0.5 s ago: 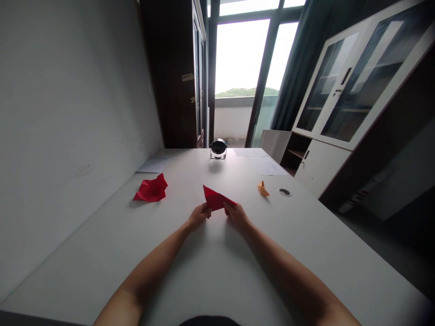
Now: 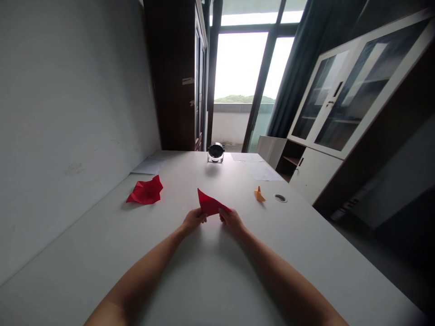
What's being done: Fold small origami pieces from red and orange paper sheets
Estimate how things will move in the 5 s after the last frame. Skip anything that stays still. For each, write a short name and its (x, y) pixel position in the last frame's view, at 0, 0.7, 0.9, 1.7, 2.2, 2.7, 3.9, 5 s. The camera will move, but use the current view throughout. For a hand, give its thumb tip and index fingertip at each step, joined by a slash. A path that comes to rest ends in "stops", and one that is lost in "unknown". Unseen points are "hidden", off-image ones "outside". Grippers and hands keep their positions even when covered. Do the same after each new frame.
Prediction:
folded red origami paper: (210, 205) (208, 204) (209, 203) (214, 210) (214, 212) (213, 214) (219, 216) (210, 221)
left hand: (207, 215)/(207, 217) (205, 214)/(206, 217) (206, 214)/(206, 217) (205, 211)/(206, 214) (205, 212)/(207, 216) (204, 210)/(206, 213) (209, 212)/(207, 204) (210, 214)/(213, 207)
right hand: (220, 209)/(222, 218) (223, 206)/(224, 214) (223, 206)/(224, 213) (222, 207)/(221, 211) (221, 209)/(218, 207) (219, 209)/(217, 211) (221, 210)/(222, 212) (217, 217)/(213, 209)

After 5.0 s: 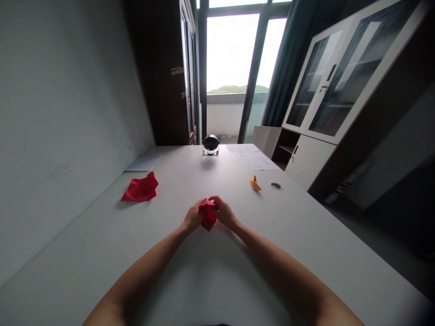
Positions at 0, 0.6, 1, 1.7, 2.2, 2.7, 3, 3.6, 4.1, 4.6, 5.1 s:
folded red origami paper: (207, 214) (204, 209) (205, 208) (205, 206) (207, 203) (208, 207) (209, 208) (211, 218) (212, 220) (209, 211) (203, 204)
left hand: (207, 207)/(209, 200) (202, 202)/(204, 198) (203, 209)/(205, 200) (200, 210)/(202, 195) (200, 203)/(203, 198) (200, 202)/(205, 200) (204, 205)/(204, 198) (207, 208)/(209, 207) (208, 210)/(210, 212) (203, 203)/(204, 206) (196, 199)/(197, 201)
right hand: (214, 209)/(209, 202) (216, 209)/(209, 203) (216, 207)/(211, 204) (217, 206)/(212, 204) (218, 203)/(214, 201) (215, 201)/(214, 204) (215, 202)/(213, 196) (215, 202)/(214, 207) stops

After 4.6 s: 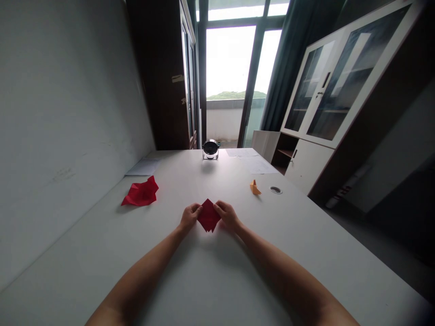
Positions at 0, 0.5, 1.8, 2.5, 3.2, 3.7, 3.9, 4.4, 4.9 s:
folded red origami paper: (209, 216) (203, 208) (208, 210) (211, 214) (208, 225) (209, 225) (208, 225) (203, 218) (205, 218)
left hand: (203, 207)/(204, 210) (196, 202)/(197, 205) (201, 206)/(201, 201) (205, 210)/(204, 208) (206, 210)/(207, 213) (206, 211)/(207, 214) (205, 210)/(206, 213) (198, 204)/(200, 208) (202, 206)/(203, 210)

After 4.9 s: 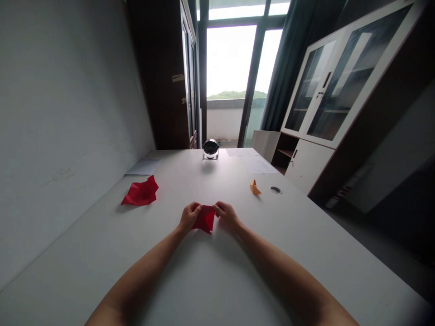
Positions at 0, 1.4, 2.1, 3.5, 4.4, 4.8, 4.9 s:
folded red origami paper: (205, 218) (209, 218) (211, 220) (207, 208) stops

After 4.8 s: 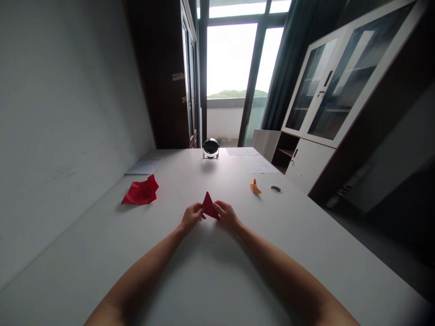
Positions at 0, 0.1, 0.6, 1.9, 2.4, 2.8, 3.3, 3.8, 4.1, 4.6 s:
folded red origami paper: (209, 207) (210, 208) (211, 207) (207, 203) (203, 200) (207, 205) (211, 208) (211, 209) (210, 210) (207, 212)
left hand: (206, 209)/(207, 208) (207, 209)/(207, 208) (207, 209)/(208, 210) (205, 208)/(207, 209) (201, 205)/(203, 207) (203, 205)/(205, 208) (205, 210)/(208, 211) (210, 213)/(209, 200) (212, 215)/(211, 202) (207, 209)/(208, 199)

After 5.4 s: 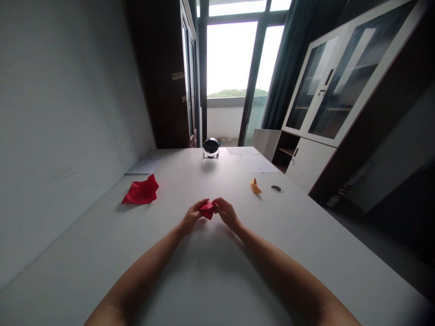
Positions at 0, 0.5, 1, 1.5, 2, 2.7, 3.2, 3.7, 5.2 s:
left hand: (207, 210)/(208, 200) (208, 212)/(209, 201) (209, 211)/(209, 201) (208, 212)/(207, 198) (207, 210)/(207, 199) (207, 211)/(204, 196) (204, 205)/(208, 209) (205, 206)/(209, 212) (208, 212)/(210, 212)

